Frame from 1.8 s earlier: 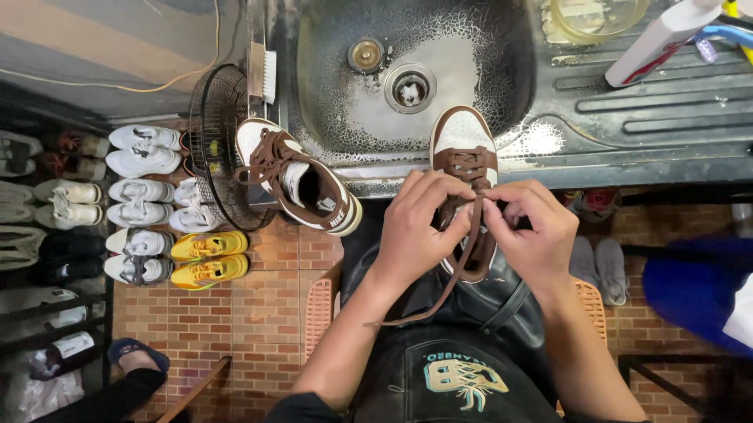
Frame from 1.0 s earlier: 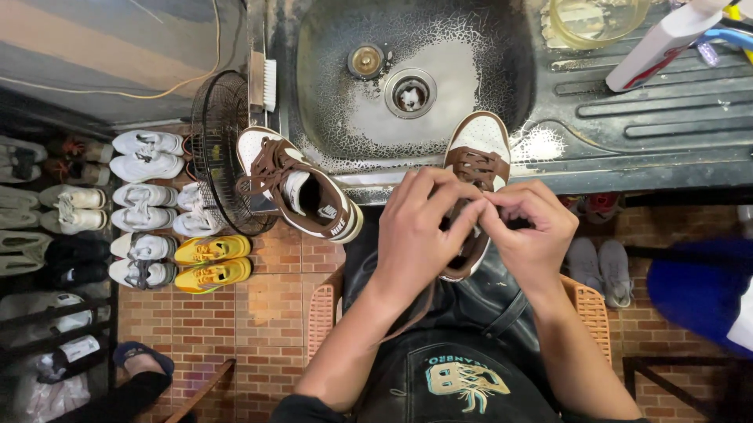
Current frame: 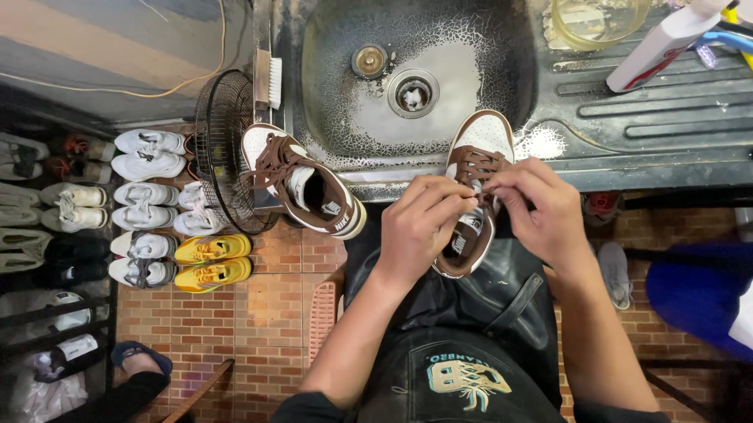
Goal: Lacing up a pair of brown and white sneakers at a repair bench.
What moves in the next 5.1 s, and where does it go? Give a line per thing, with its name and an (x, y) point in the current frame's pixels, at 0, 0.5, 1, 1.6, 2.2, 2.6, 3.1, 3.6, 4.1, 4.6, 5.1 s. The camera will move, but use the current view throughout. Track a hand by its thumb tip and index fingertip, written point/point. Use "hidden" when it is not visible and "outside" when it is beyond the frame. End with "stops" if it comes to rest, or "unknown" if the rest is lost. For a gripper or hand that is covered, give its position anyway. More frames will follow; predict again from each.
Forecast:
brown and white sneaker: (473, 190) (474, 191) (476, 190) (477, 192) (487, 178) stops
brown shoelace: (478, 183) (479, 184) (481, 184) (483, 185) (495, 164) stops
left hand: (467, 196)/(471, 212) (467, 196)/(471, 214) (468, 200)/(472, 213) (469, 203)/(473, 212) (493, 185)/(489, 179) (490, 184)/(489, 182) (487, 185)/(486, 185) (489, 189)/(487, 185) (493, 189)/(489, 180) (492, 183)/(487, 184) (486, 181)/(485, 186)
right hand: (491, 182)/(485, 187) (491, 196)/(489, 198) (490, 205)/(494, 208) (492, 204)/(496, 208) (505, 176)/(509, 178) (499, 181)/(503, 183) (503, 181)/(507, 184) (503, 180)/(507, 178) (502, 181)/(501, 173) (497, 181)/(499, 174) (499, 180)/(500, 185)

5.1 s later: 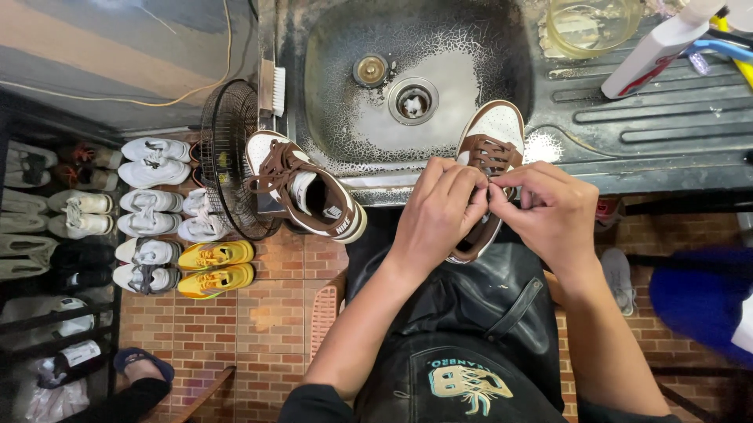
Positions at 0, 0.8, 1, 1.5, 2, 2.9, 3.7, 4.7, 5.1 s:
right hand: (495, 182)/(496, 187) (499, 177)/(498, 174) (493, 180)/(493, 183) (499, 165)/(498, 173) (491, 172)/(499, 181) (493, 168)/(493, 180) (498, 182)/(502, 182) (493, 174)/(491, 181) (494, 188)/(500, 173)

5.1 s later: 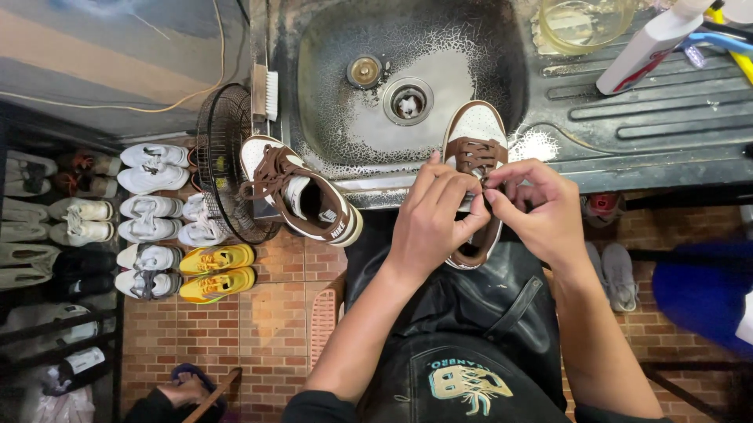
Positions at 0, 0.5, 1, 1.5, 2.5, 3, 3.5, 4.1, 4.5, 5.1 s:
left hand: (479, 190)/(476, 190) (476, 195)/(475, 199) (476, 193)/(482, 193) (476, 191)/(478, 195) (482, 182)/(476, 182) (483, 187)/(475, 194) (481, 189)/(476, 195) (486, 191)/(477, 199) (484, 184)/(469, 193) (376, 187)/(415, 223)
right hand: (486, 191)/(492, 176) (487, 194)/(494, 184) (483, 195)/(493, 190) (487, 192)/(493, 190) (490, 187)/(492, 180) (486, 192)/(492, 188) (494, 188)/(497, 191) (495, 188)/(497, 189) stops

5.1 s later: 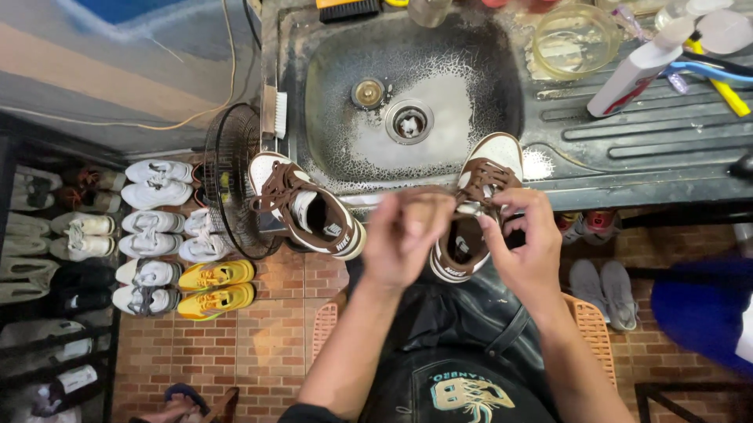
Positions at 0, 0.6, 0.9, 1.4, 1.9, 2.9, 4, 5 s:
brown shoelace: (480, 192) (484, 207) (488, 218) (482, 206) (475, 216) (500, 229) (485, 197) (475, 209)
left hand: (383, 199)/(419, 233) (455, 239)/(476, 210) (440, 249)/(466, 222) (460, 242)/(475, 221) (455, 227)/(474, 217) (456, 232)/(473, 206) (460, 220)/(458, 213) (429, 205)/(452, 208)
right hand: (485, 217)/(501, 203) (531, 254)/(513, 272) (722, 361)/(654, 343) (486, 257)/(484, 229) (568, 257)/(521, 277) (704, 308)/(623, 332) (494, 244)/(492, 253) (522, 241)/(528, 235)

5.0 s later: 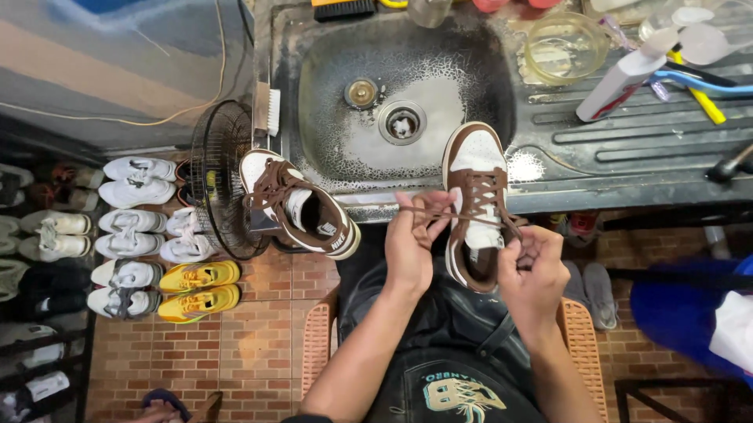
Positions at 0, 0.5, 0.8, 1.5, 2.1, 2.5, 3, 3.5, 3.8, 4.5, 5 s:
brown and white sneaker: (476, 204) (488, 199) (487, 196) (498, 198) (495, 197) (501, 199) (496, 199) (485, 211) (480, 217) (474, 222) (473, 225)
brown shoelace: (473, 208) (492, 195) (499, 194) (507, 188) (502, 187) (510, 185) (501, 190) (482, 201) (485, 212) (486, 224) (491, 227)
left hand: (427, 203)/(450, 207) (449, 225)/(452, 218) (413, 200)/(424, 221) (518, 224)/(507, 211) (514, 228)/(502, 223) (496, 243)/(494, 246) (488, 236)/(484, 193) (457, 238)/(479, 221) (466, 242)/(472, 231) (460, 239)/(464, 223) (462, 232)/(469, 227)
right hand: (517, 240)/(524, 234) (524, 229)/(532, 225) (525, 232)/(529, 227) (522, 219)/(537, 211) (520, 218)/(542, 203) (526, 210)/(532, 209) (513, 223)/(512, 217) (521, 231)/(503, 223) (503, 245)/(507, 241) (597, 244)/(551, 245) (676, 267)/(605, 287)

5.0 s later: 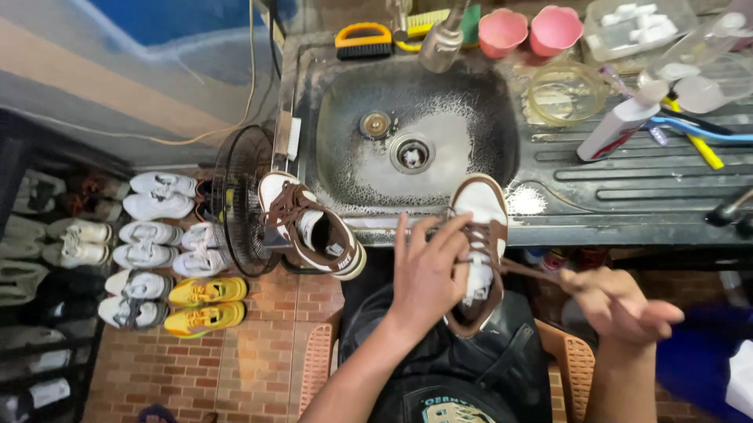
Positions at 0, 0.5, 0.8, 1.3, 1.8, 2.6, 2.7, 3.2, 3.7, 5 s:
brown and white sneaker: (475, 251) (474, 240) (466, 239) (464, 239) (466, 239) (469, 237) (472, 237) (495, 250) (501, 249) (459, 241)
brown shoelace: (493, 255) (484, 237) (477, 239) (477, 236) (469, 232) (475, 231) (480, 232) (503, 251) (531, 243) (480, 232)
left hand: (465, 258)/(472, 253) (465, 251)/(465, 247) (453, 253)/(450, 250) (452, 250)/(452, 243) (452, 257)/(455, 248) (457, 259)/(456, 261) (462, 254)/(453, 265) (428, 262)/(446, 245) (405, 277)/(390, 274) (461, 224)/(468, 208)
right hand: (670, 302)/(604, 321) (493, 270)/(493, 249) (513, 246)/(510, 258) (514, 241)/(530, 214) (479, 253)/(489, 256) (487, 272)/(500, 257) (492, 275)/(504, 265) (529, 288)/(537, 279) (542, 279)/(551, 273) (485, 249)/(492, 231)

